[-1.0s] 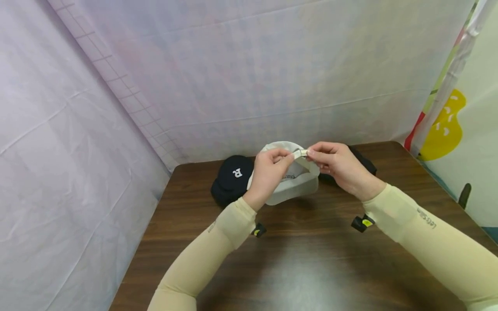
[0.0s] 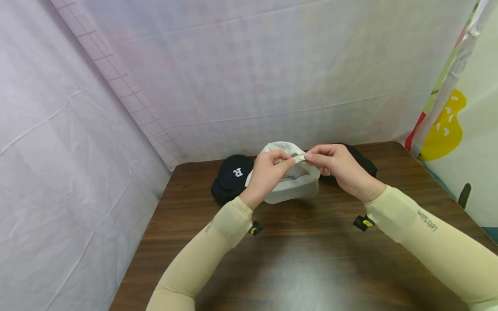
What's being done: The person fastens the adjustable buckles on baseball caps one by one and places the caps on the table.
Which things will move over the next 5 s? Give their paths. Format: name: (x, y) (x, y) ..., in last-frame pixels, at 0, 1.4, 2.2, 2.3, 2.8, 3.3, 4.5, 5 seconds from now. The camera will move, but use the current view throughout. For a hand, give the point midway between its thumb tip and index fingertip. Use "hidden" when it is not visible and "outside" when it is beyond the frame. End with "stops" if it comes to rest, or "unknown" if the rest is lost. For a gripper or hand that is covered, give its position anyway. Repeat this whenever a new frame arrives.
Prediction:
right hand: (303, 157) (299, 160) (297, 165) stops

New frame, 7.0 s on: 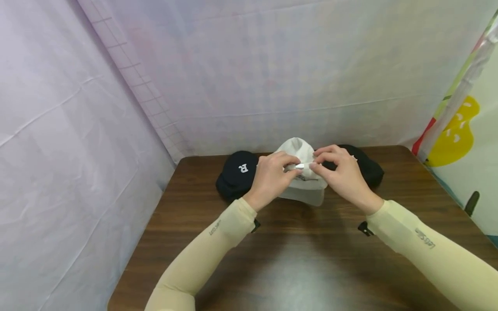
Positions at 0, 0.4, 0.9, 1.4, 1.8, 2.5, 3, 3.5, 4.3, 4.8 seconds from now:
right hand: (309, 167) (310, 166) (311, 166) (312, 166) (313, 167) (317, 165) (317, 166) (316, 167) (318, 165) (320, 165)

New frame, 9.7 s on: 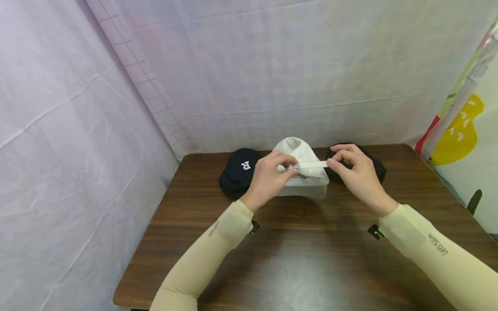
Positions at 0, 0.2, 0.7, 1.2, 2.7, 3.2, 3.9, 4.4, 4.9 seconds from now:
right hand: (328, 164) (327, 164) (329, 164) (331, 164) (328, 165) (329, 165) (326, 168) (321, 172) (318, 168)

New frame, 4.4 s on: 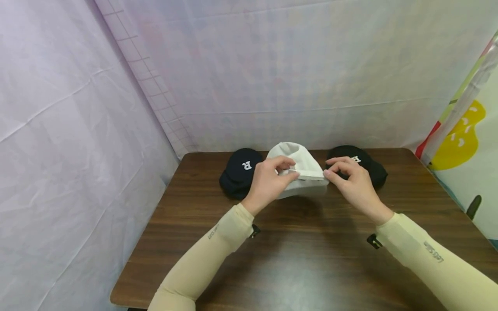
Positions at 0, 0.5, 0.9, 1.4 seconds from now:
left hand: (295, 170) (296, 172) (300, 174) (301, 180)
right hand: (323, 174) (321, 170) (313, 166) (304, 172)

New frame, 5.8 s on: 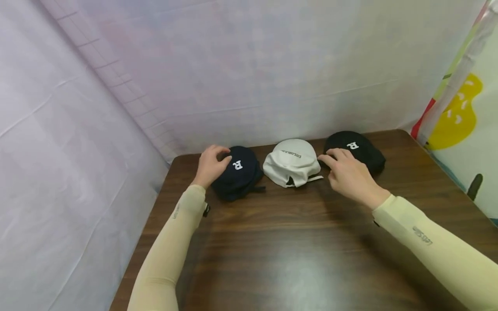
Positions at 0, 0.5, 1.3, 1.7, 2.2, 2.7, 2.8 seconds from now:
navy baseball cap with white R logo: (237, 173) (239, 173) (239, 169) (239, 166) (234, 160) (225, 154) (224, 153)
left hand: (230, 155) (235, 182) (231, 178) (227, 169) (223, 151) (214, 140) (212, 140)
right hand: (324, 163) (323, 166) (320, 171) (320, 173) (322, 176) stops

